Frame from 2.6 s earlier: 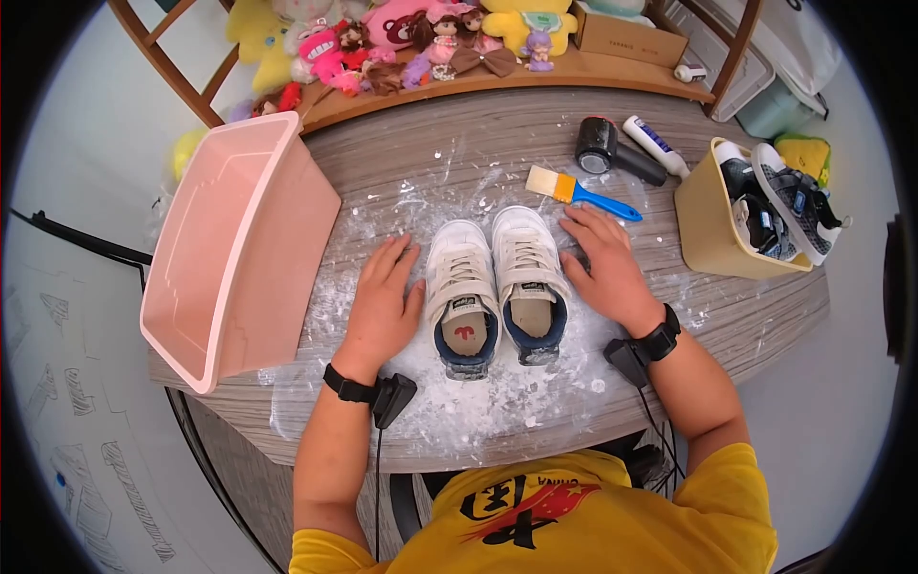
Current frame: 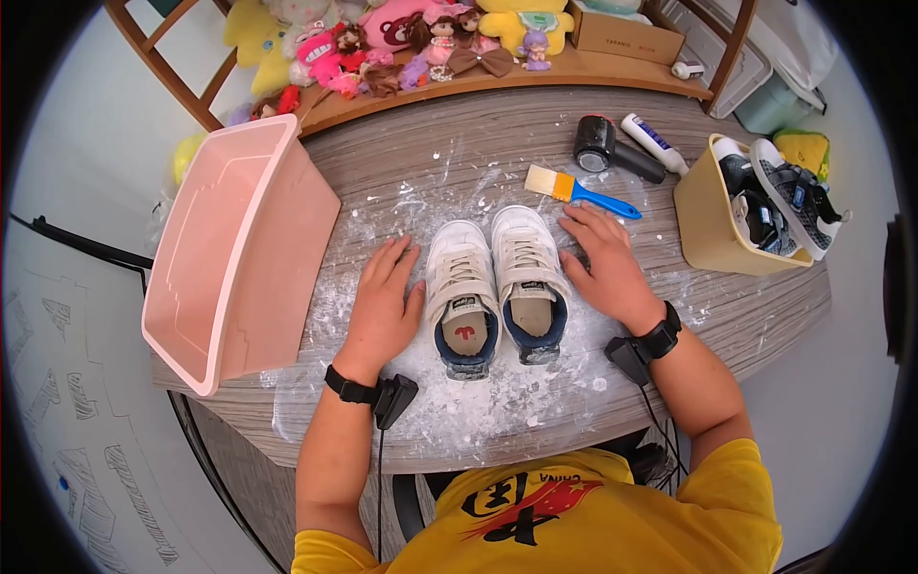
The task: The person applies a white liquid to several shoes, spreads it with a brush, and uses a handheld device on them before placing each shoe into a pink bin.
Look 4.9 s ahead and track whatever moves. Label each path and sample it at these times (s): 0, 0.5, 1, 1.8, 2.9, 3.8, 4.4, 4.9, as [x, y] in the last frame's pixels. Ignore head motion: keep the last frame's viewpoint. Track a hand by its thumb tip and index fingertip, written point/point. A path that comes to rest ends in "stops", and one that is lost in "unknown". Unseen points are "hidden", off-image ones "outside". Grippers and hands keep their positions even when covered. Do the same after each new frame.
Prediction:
white sneaker with navy lining: [463, 296] [463, 296] [463, 296] [461, 286] [423, 253] [421, 319] [415, 297] [442, 292]
white sneaker with navy lining: [529, 283] [529, 283] [529, 283] [529, 283] [531, 287] [551, 220] [544, 233] [539, 220]

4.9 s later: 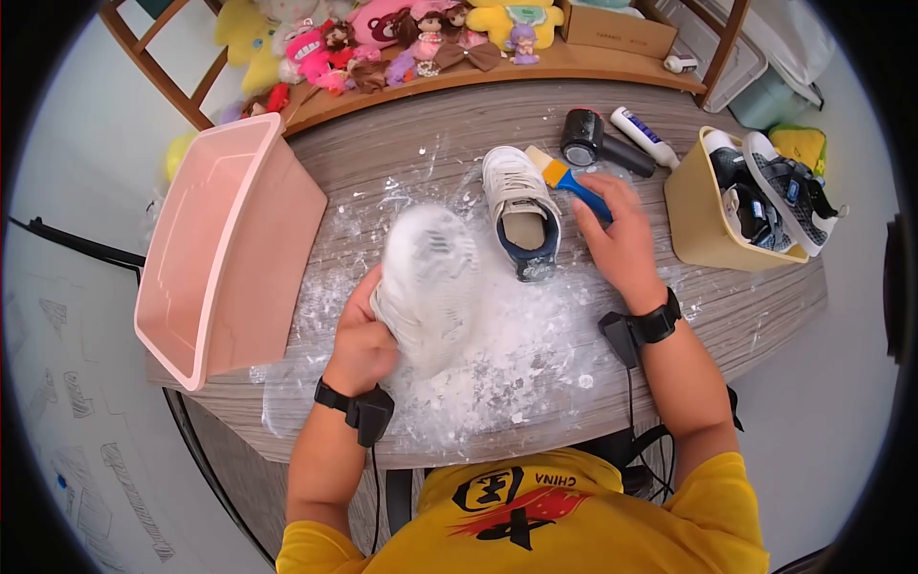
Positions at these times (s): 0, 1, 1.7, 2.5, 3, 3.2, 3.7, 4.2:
white sneaker with navy lining: [427, 287] [489, 341] [491, 358] [479, 358] [480, 347] [481, 359] [479, 346] [479, 355]
blue-handled paintbrush: [571, 182] [604, 244] [515, 303] [531, 310] [608, 311] [551, 330] [572, 358] [553, 310]
left hand: [398, 336]/[409, 258] [456, 367]/[496, 361] [462, 384]/[480, 366] [429, 393]/[448, 365] [446, 366]/[443, 328] [443, 354]/[440, 323] [445, 345]/[456, 293] [452, 345]/[456, 283]
right hand: [577, 210]/[584, 182] [644, 227]/[633, 216] [560, 321]/[539, 283] [566, 341]/[553, 310] [666, 306]/[624, 271] [605, 357]/[584, 324] [617, 354]/[572, 342] [625, 328]/[581, 294]

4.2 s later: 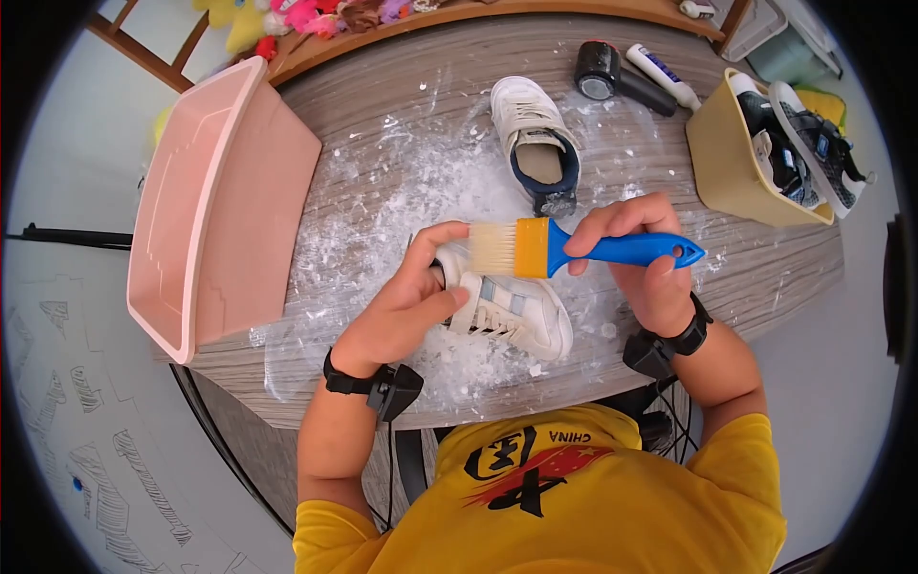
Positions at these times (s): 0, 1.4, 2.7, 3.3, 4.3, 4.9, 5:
blue-handled paintbrush: [579, 248] [617, 268] [584, 262] [583, 290] [584, 246] [585, 243] [578, 258]
left hand: [465, 290]/[466, 220] [449, 299]/[453, 212] [462, 290]/[471, 214] [459, 296]/[459, 213] [478, 296]/[467, 277] [449, 317]/[464, 264] [449, 319]/[462, 264]
right hand: [670, 269]/[615, 229] [706, 240]/[649, 232] [677, 268]/[618, 244] [618, 279]/[604, 286] [605, 249]/[603, 226] [630, 251]/[621, 221] [614, 267]/[603, 239]

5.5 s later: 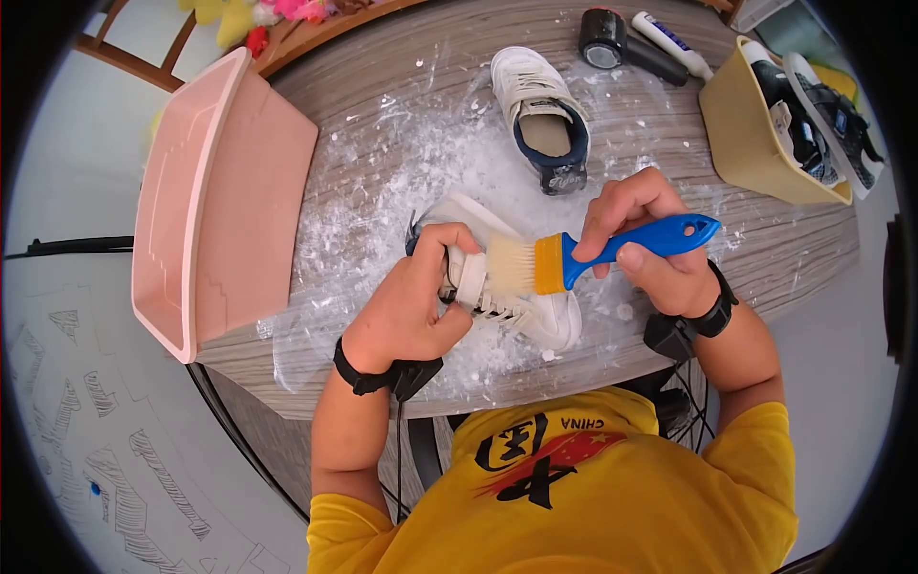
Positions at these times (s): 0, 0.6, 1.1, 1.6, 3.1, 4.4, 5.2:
white sneaker with navy lining: [496, 276] [500, 275] [500, 275] [498, 275] [492, 306] [466, 195] [440, 182]
blue-handled paintbrush: [595, 251] [585, 259] [626, 297] [615, 249] [581, 243] [578, 222] [582, 224]
left hand: [456, 300]/[468, 245] [458, 300]/[469, 245] [459, 299]/[471, 243] [457, 300]/[469, 248] [467, 302]/[463, 268] [377, 300]/[396, 155] [398, 245]/[407, 162]
right hand: [618, 255]/[607, 215] [614, 260]/[602, 228] [622, 281]/[604, 252] [633, 218]/[628, 200] [623, 251]/[599, 228] [611, 264]/[605, 236] [630, 277]/[624, 244]

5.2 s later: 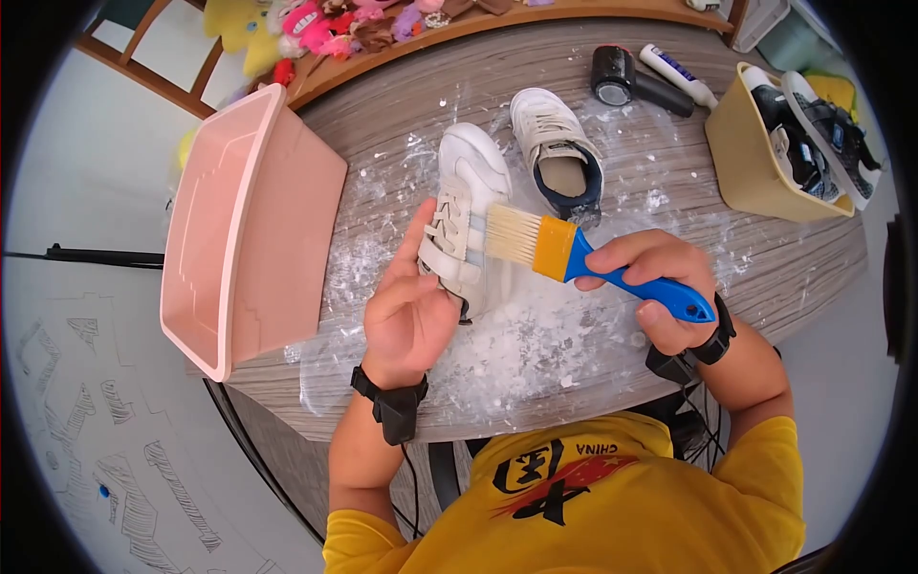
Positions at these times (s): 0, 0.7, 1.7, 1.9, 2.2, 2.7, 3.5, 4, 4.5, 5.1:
white sneaker with navy lining: [468, 222] [454, 224] [449, 220] [462, 225] [477, 228] [455, 223] [404, 221] [378, 296] [392, 342] [482, 381]
blue-handled paintbrush: [595, 261] [586, 309] [583, 308] [583, 249] [564, 246] [574, 332] [537, 312] [564, 284] [578, 305] [598, 282]
left hand: [430, 280]/[436, 202] [431, 263]/[417, 200] [368, 260]/[408, 199] [379, 263]/[421, 205] [400, 293]/[440, 203] [369, 266]/[412, 197] [331, 265]/[340, 264] [346, 286]/[386, 252] [324, 290]/[385, 282] [435, 361]/[421, 367]
right hand: [638, 307]/[631, 278] [622, 324]/[611, 321] [614, 317]/[603, 314] [617, 303]/[616, 285] [583, 318]/[580, 296] [591, 364]/[585, 354] [584, 342]/[557, 341] [599, 308]/[592, 258] [611, 318]/[601, 278] [635, 304]/[622, 277]

